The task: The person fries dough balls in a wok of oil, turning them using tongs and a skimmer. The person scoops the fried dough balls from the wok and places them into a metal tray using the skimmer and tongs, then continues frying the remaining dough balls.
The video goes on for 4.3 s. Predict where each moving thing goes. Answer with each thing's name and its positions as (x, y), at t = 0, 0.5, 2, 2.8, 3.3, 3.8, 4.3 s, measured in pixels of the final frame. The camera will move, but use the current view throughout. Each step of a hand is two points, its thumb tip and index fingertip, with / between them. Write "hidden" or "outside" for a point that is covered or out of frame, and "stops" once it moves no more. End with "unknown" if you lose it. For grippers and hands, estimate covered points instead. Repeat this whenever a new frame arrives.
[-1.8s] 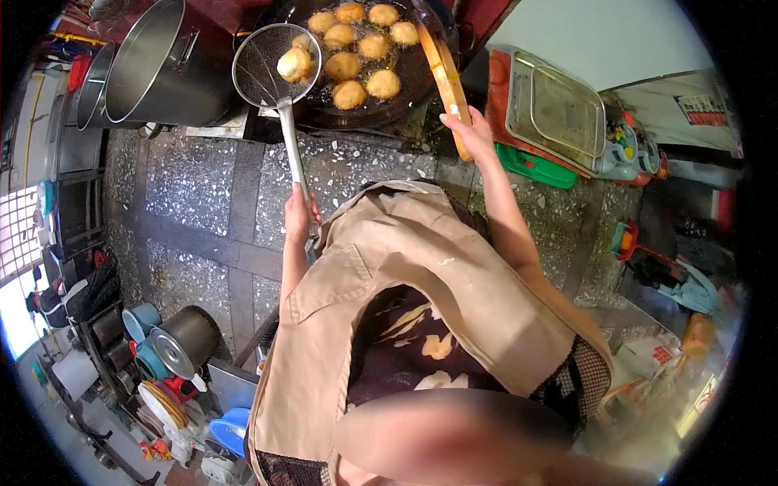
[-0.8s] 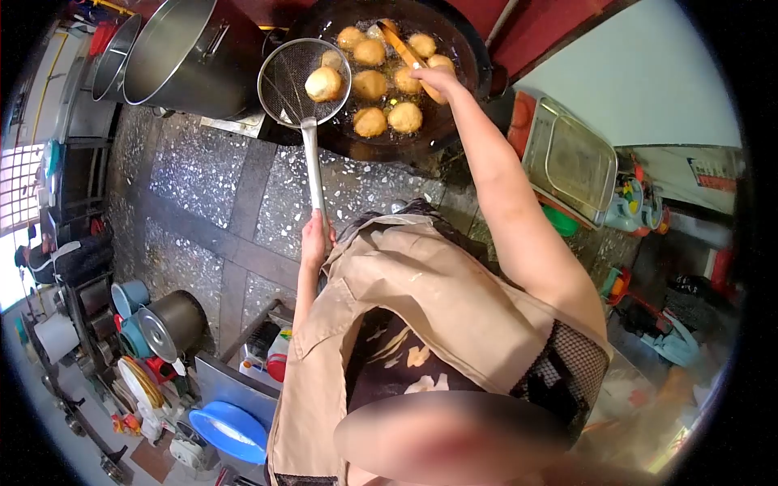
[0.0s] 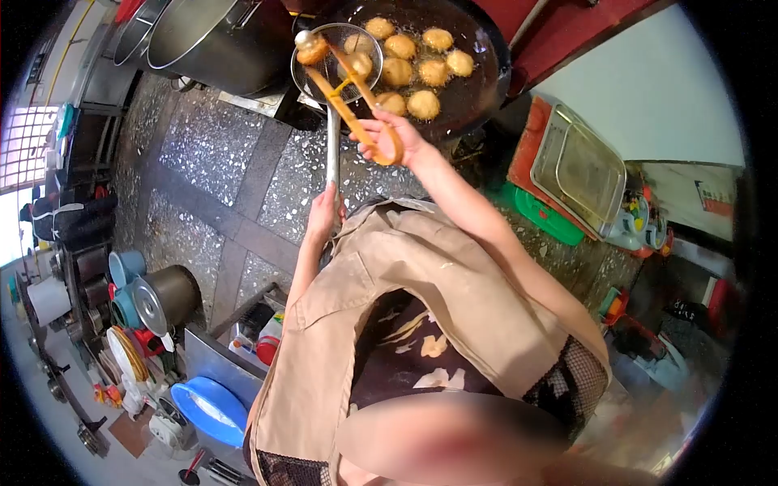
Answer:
wire mesh skimmer: (334, 100) (335, 103) (336, 99) (336, 99) (336, 101) (368, 99) (401, 100)
wooden tongs: (353, 103) (356, 133) (426, 75) (457, 94) (492, 120) (491, 132) (497, 120)
pale golden dough ball: (356, 66) (356, 66) (356, 67) (355, 66) (356, 67) (395, 70) (422, 69)
browned dough ball with white bulge: (311, 49) (320, 69) (320, 70) (321, 69) (322, 72) (363, 66) (398, 67)
round golden dough ball: (399, 46) (399, 46) (398, 50) (421, 35) (462, 51) (473, 62) (470, 56)
left hand: (331, 182)/(344, 201) (335, 183)/(349, 200) (333, 186)/(345, 204) (331, 184)/(346, 204) (334, 184)/(347, 201) (353, 182)/(358, 200) (402, 185)/(394, 196)
right hand: (377, 110)/(352, 125) (383, 131)/(350, 159) (427, 94)/(445, 98) (459, 101)/(453, 110) (499, 130)/(485, 133) (496, 140)/(483, 145) (500, 128)/(485, 135)

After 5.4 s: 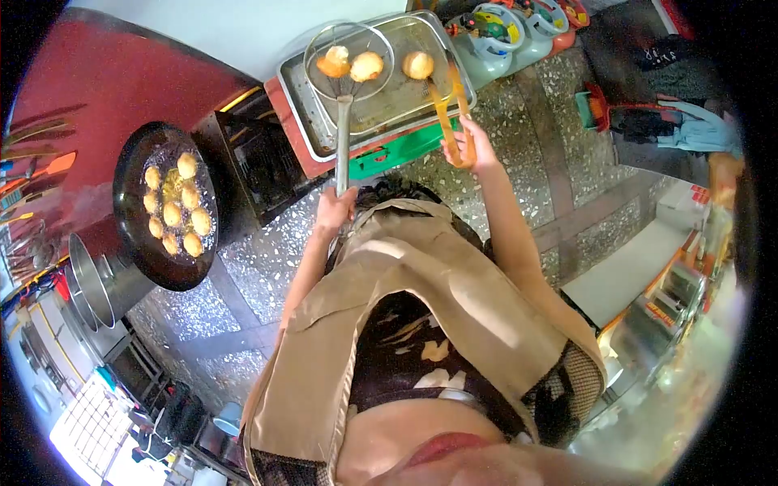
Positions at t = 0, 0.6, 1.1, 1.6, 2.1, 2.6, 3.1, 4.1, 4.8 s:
wire mesh skimmer: (345, 95) (343, 91) (324, 106) (319, 104) (325, 100) (284, 115) (293, 130) (298, 140) (298, 137)
wooden tongs: (452, 114) (409, 89) (428, 65) (412, 71) (386, 79) (431, 89) (447, 127) (438, 102) (428, 109)
pale golden dough ball: (367, 67) (366, 60) (386, 38) (387, 44) stops
browned dough ball with white bulge: (333, 62) (332, 57) (326, 82) (329, 70) (334, 63) (390, 81) (394, 98) stops
left hand: (354, 189)/(350, 204) (354, 189)/(349, 199) (347, 194)/(344, 204) (347, 198)/(341, 206) (351, 192)/(348, 203) (326, 202)/(323, 213) (330, 215)/(329, 227) (338, 224)/(336, 235) (336, 222)/(333, 234)
right hand: (462, 118)/(447, 134) (436, 123)/(446, 85) (461, 100)/(467, 63) (432, 108)/(452, 74) (429, 106)/(423, 70) (476, 96)/(459, 75) (494, 145)/(479, 106) (481, 118)/(474, 85) (456, 153)/(462, 140)

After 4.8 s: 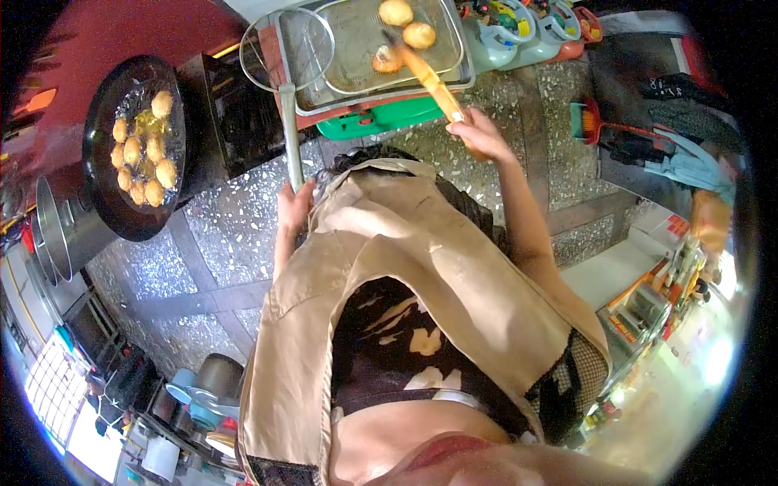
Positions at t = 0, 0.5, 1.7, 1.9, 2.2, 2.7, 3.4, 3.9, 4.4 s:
wire mesh skimmer: (287, 84) (304, 85) (322, 87) (321, 86) (319, 87) (276, 69) (289, 52) (303, 53) (311, 45)
wooden tongs: (429, 79) (452, 78) (433, 72) (428, 76) (437, 70) (442, 69) (442, 66) (462, 61) (441, 60)
left hand: (312, 179)/(307, 193) (312, 180)/(312, 193) (317, 180)/(313, 194) (317, 181)/(314, 195) (314, 182)/(314, 195) (272, 180)/(272, 194) (305, 153)/(308, 171) (353, 143)/(358, 159) (359, 137)/(365, 154)
right hand: (451, 128)/(458, 116) (456, 86)/(443, 93) (432, 95)/(433, 100) (426, 103)/(429, 103) (433, 96)/(433, 96) (440, 91)/(435, 92) (451, 96)/(448, 94) (481, 93)/(481, 88) (463, 93)/(459, 81)

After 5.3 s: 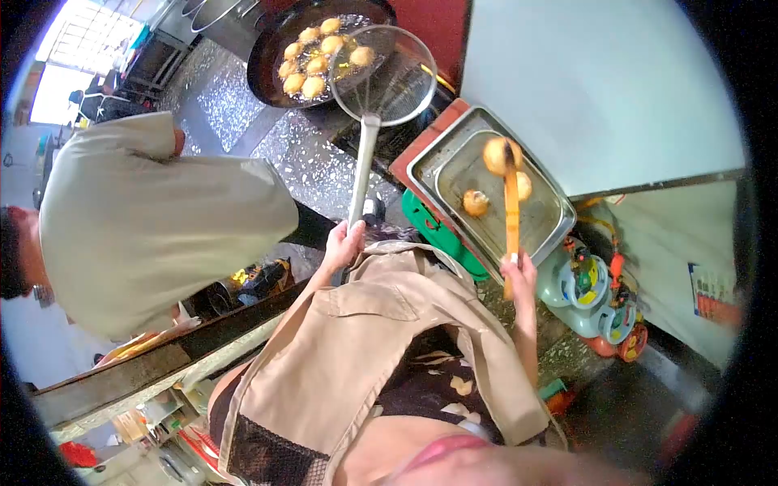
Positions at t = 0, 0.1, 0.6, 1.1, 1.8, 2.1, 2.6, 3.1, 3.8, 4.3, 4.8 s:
wire mesh skimmer: (372, 115) (338, 101) (241, 95) (255, 88) (262, 86) stops
wooden tongs: (512, 216) (484, 180) (352, 77) (344, 68) (346, 78) stops
round golden dough ball: (501, 156) (463, 117) (342, 76) stops
left hand: (361, 223)/(361, 236) (344, 209)/(345, 220) (253, 171)/(255, 180) (254, 161)/(256, 170) (269, 147)/(274, 157) (269, 138)/(280, 150) (271, 141)/(281, 152) stops
right hand: (505, 261)/(511, 247) (484, 227)/(486, 213) (374, 96)/(386, 78) (367, 72)/(373, 53) (369, 90)/(379, 76) (368, 90)/(378, 76) (367, 93)/(377, 77) (368, 93)/(376, 80) (366, 98)/(377, 76) stops

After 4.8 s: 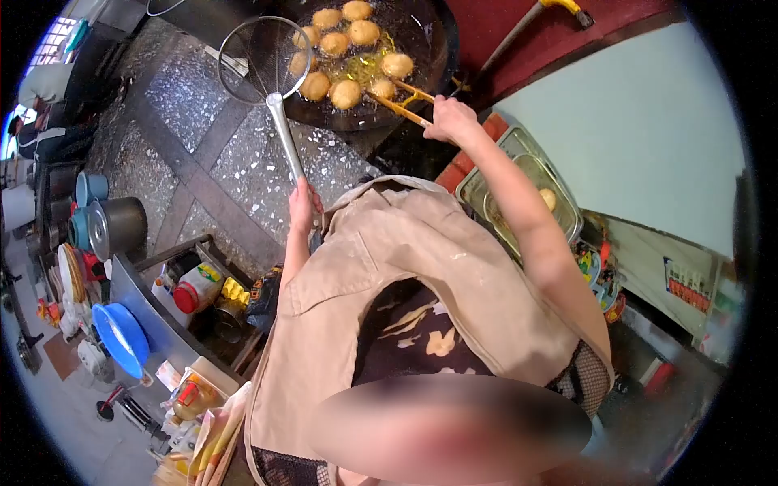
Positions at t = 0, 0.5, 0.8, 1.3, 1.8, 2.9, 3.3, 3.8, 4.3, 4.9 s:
wire mesh skimmer: (272, 95) (271, 99) (272, 98) (286, 85) stops
left hand: (301, 177)/(313, 191) (303, 179)/(315, 194) (305, 173)/(316, 189) (306, 162)/(323, 179) (307, 155)/(322, 169) (309, 157)/(323, 175) stops

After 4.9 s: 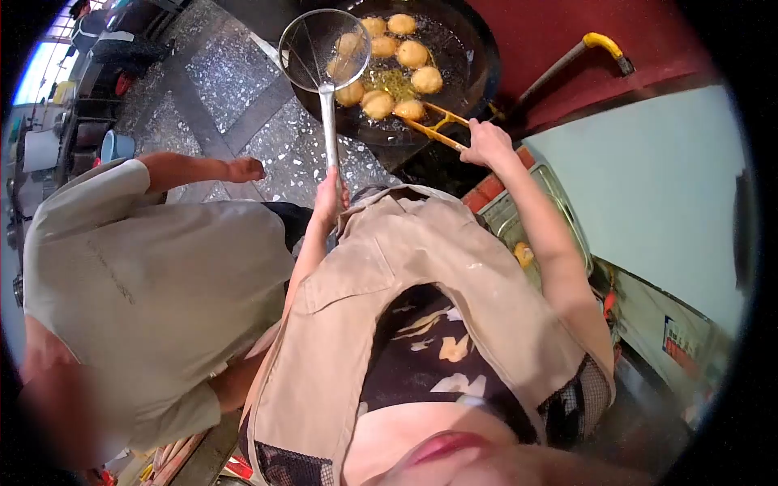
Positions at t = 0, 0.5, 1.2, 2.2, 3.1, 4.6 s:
wire mesh skimmer: (326, 86) (360, 87) (363, 98) (353, 95) (366, 101) (359, 85)
wooden tongs: (439, 129) (442, 125) (439, 122) (440, 127) (441, 128) (421, 142)
left hand: (332, 165)/(344, 185) (339, 173)/(338, 193) (333, 173)/(324, 192) (334, 177)/(332, 197) (330, 182)/(321, 197) (327, 159)/(324, 170)
right hand: (468, 155)/(477, 131) (472, 151)/(478, 129) (465, 149)/(482, 134) (474, 155)/(481, 127) (466, 158)/(480, 132) (427, 179)/(445, 165)

